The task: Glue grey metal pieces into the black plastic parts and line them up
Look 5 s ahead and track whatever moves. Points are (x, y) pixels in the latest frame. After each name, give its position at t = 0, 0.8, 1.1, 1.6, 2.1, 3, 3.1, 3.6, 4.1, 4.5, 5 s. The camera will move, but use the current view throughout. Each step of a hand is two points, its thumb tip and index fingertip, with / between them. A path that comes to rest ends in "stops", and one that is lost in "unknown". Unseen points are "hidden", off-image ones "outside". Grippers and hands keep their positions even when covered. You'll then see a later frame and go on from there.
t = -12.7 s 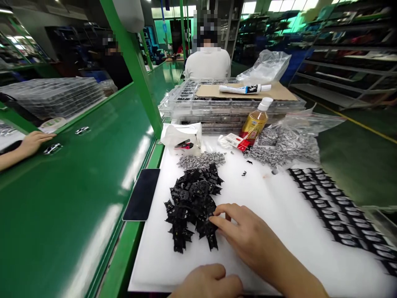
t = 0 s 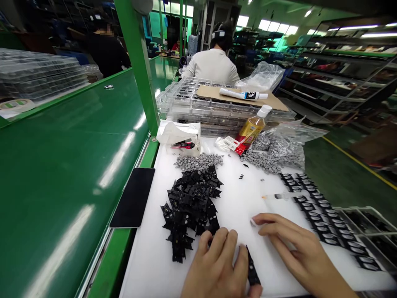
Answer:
small grey metal piece: (253, 223) (255, 227) (254, 228) (257, 266) (253, 267) stops
small grey metal piece: hidden hidden hidden hidden hidden hidden hidden (259, 166) (261, 197) (262, 237) (261, 240)
right hand: (268, 234)/(258, 233) (258, 227)/(254, 230) (259, 229)/(255, 230) (266, 267)/(264, 279) (262, 266)/(257, 280) (326, 177)/(322, 174) (285, 171)/(282, 171) (260, 165)/(257, 167) unknown

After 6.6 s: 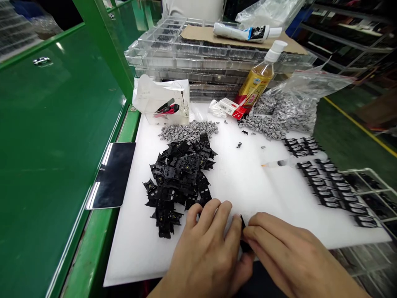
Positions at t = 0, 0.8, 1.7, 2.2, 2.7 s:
black plastic part: (244, 235) (246, 231) (244, 226) stops
small grey metal piece: (243, 236) (242, 232) (242, 225) stops
left hand: (250, 249)/(243, 220) (246, 249)/(244, 241) (237, 237)/(244, 237) stops
right hand: (258, 241)/(251, 255) (263, 233)/(245, 218) (266, 236)/(246, 225) (263, 238)/(248, 229) (261, 237)/(248, 223)

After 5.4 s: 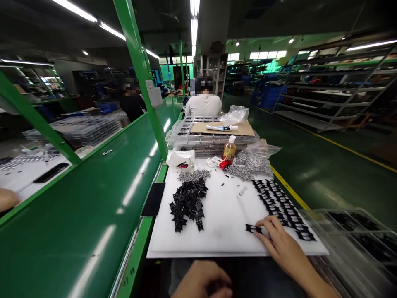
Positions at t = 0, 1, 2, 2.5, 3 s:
black plastic part: (253, 228) (222, 233) stops
left hand: (233, 294)/(229, 278) (210, 237)/(215, 232) (216, 240)/(219, 237) stops
right hand: (257, 232)/(255, 229) (226, 239)/(225, 230) (228, 239)/(218, 229) (228, 240)/(216, 231) (233, 242)/(221, 238)

